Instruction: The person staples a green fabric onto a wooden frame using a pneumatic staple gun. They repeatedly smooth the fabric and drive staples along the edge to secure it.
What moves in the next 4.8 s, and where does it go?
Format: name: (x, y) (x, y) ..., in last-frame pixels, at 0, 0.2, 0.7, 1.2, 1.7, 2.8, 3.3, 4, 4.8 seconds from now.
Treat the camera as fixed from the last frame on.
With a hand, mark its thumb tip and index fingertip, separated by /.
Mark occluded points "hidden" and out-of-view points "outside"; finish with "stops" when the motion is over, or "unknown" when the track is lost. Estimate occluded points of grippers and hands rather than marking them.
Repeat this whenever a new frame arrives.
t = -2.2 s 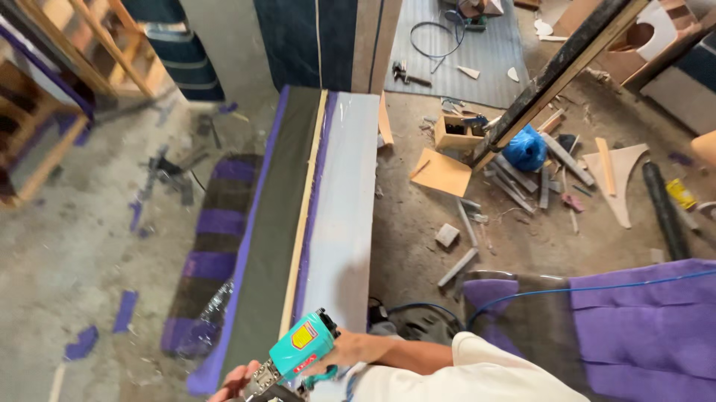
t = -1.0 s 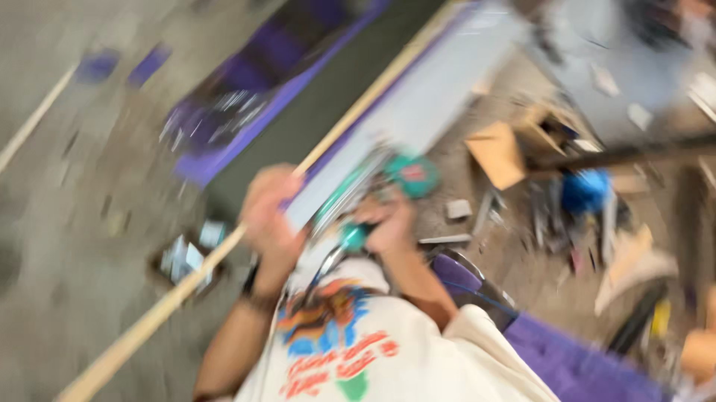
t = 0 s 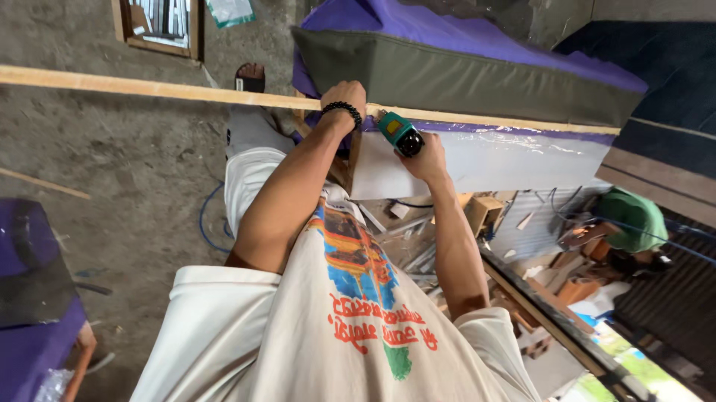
teal pneumatic staple gun: (398, 133) (400, 129) (403, 132) (398, 118) (409, 125) (461, 110) (466, 109) (468, 114) (471, 121)
long thin wooden strip: (190, 92) (189, 96) (192, 110) (239, 105) (238, 106) (211, 110) (246, 76) (319, 78) (203, 148)
left hand: (359, 104)/(355, 97) (358, 105)/(357, 102) (357, 107)/(356, 112) (355, 98)/(349, 96) (352, 101)/(349, 100) (360, 81)/(351, 93) (367, 79)/(359, 88) (365, 82)/(365, 87) (382, 120)/(370, 119)
right hand: (397, 151)/(408, 142) (400, 148)/(410, 142) (405, 145)/(413, 139) (405, 137)/(405, 124) (405, 145)/(410, 135) (429, 129)/(463, 118) (427, 120)/(465, 119) (430, 125)/(466, 123) (434, 125)/(471, 125)

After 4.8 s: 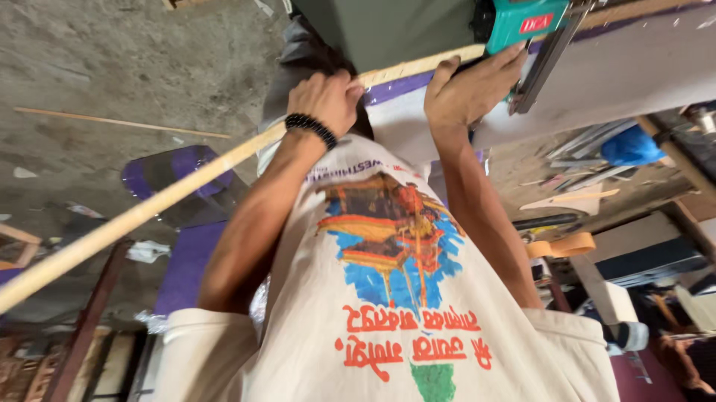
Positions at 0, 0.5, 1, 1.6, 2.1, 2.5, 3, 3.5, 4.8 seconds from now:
teal pneumatic staple gun: (528, 31) (533, 32) (532, 34) (527, 16) (525, 7) (513, 8) outside outside (435, 117)
long thin wooden strip: (151, 208) (171, 252) (204, 102) (137, 166) (207, 143) (193, 122) (174, 95) (154, 67) (154, 67)
left hand: (358, 84)/(345, 84) (372, 67)/(369, 69) (367, 80)/(359, 79) (355, 72)/(344, 65) (326, 105)/(326, 98) (354, 68)/(342, 56) (352, 61)/(337, 49) (343, 14)/outside (249, 41)/(240, 39)
right hand: (459, 53)/(525, 43) (463, 54)/(534, 43) (465, 53)/(534, 42) (455, 42)/(527, 33) (450, 39)/(519, 29) (446, 42)/(514, 27) (451, 45)/(520, 18) (452, 23)/outside (445, 150)/(466, 133)

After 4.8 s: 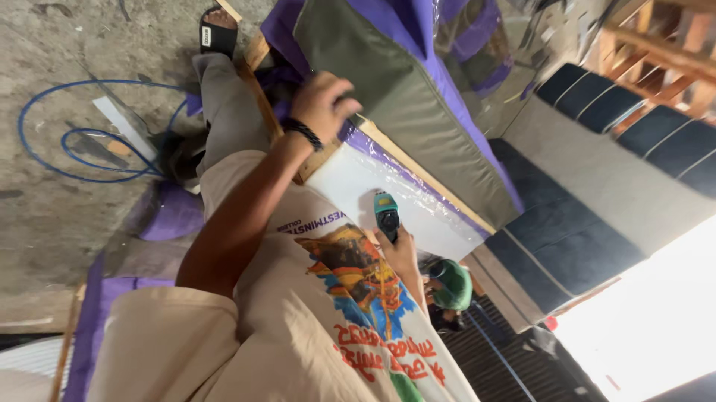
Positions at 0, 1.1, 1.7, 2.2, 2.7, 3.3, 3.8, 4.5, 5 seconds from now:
teal pneumatic staple gun: (386, 214) (432, 251) (435, 230) (449, 231) (435, 223) (420, 224) (420, 224) (425, 220) (428, 220)
left hand: (350, 102)/(343, 93) (431, 170)/(442, 165) (427, 171)/(437, 164) (421, 169)/(429, 158) (404, 144)/(402, 144) (417, 157)/(423, 147) (413, 161)/(419, 157) (412, 165)/(419, 162) (413, 161)/(426, 154)
right hand: (378, 232)/(386, 229) (422, 264)/(426, 261) (423, 236)/(429, 234) (428, 243)/(455, 237) (434, 232)/(447, 222) (449, 193)/(455, 184) (450, 194)/(460, 186) (406, 231)/(434, 220) (434, 210)/(449, 198)

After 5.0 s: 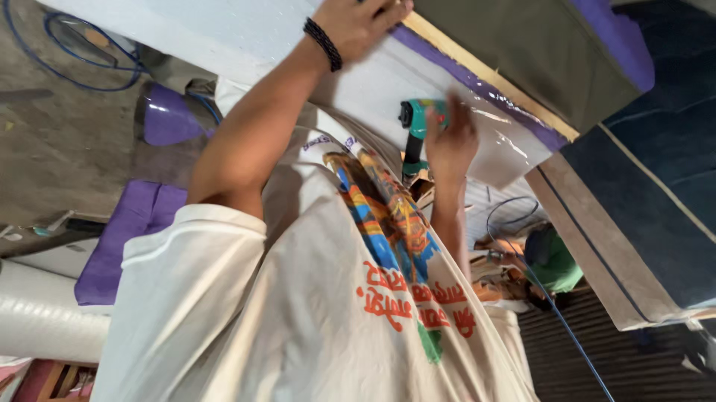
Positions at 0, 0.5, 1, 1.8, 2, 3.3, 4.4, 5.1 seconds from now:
teal pneumatic staple gun: (421, 123) (447, 119) stops
left hand: (386, 27)/(404, 10) outside (338, 29)/(342, 31) (340, 0)/(341, 5) (342, 0)/(343, 3) outside (378, 4)/(376, 10) outside/(411, 7)
right hand: (431, 108)/(454, 87) (461, 61)/(487, 32) (497, 16)/(458, 3) outside outside outside/(449, 15) (644, 108)/(615, 93) (690, 112)/(696, 95)

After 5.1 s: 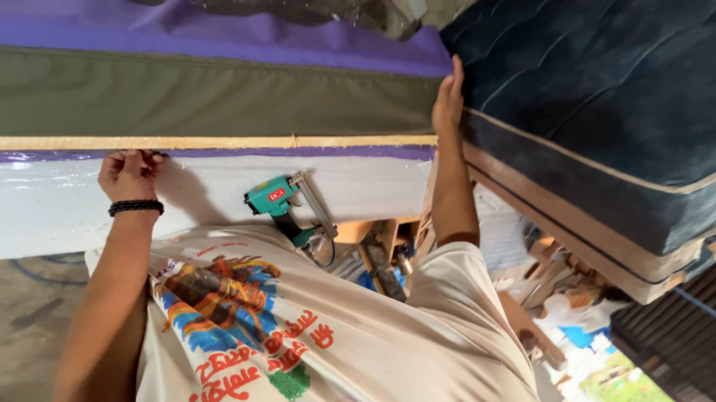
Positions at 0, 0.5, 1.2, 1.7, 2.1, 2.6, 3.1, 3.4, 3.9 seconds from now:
left hand: (133, 149)/(132, 156) (129, 147)/(127, 154) (139, 144)/(141, 152) (319, 130)/(322, 123) (314, 125)/(317, 115) (323, 111)/(348, 109) (322, 105)/(355, 108) (322, 104)/(365, 112) (317, 113)/(366, 117)
right hand: (452, 74)/(455, 56) (452, 30)/(444, 34) (462, 88)/(464, 83) (343, 143)/(343, 138) (333, 135)/(329, 132) (333, 131)/(331, 131) (338, 132)/(338, 129) (344, 138)/(353, 129) (342, 135)/(345, 132)

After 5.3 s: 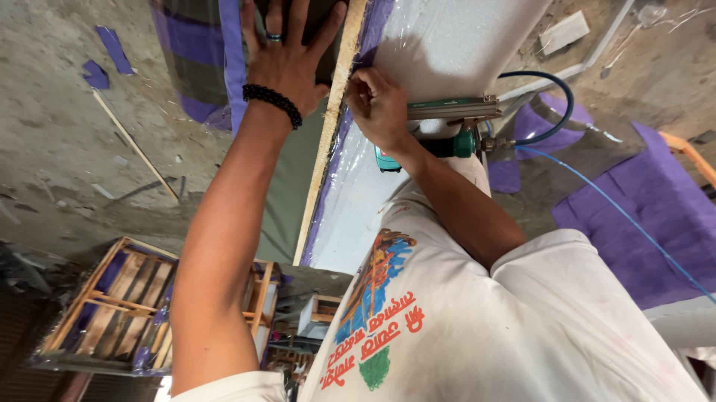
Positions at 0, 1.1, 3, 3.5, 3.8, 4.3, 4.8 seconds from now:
left hand: (323, 84)/(340, 7) (332, 98)/(341, 11) unknown
right hand: (350, 85)/(353, 83) (361, 66)/(360, 70) (398, 6)/(400, 13) outside outside outside (294, 91)/(258, 48)

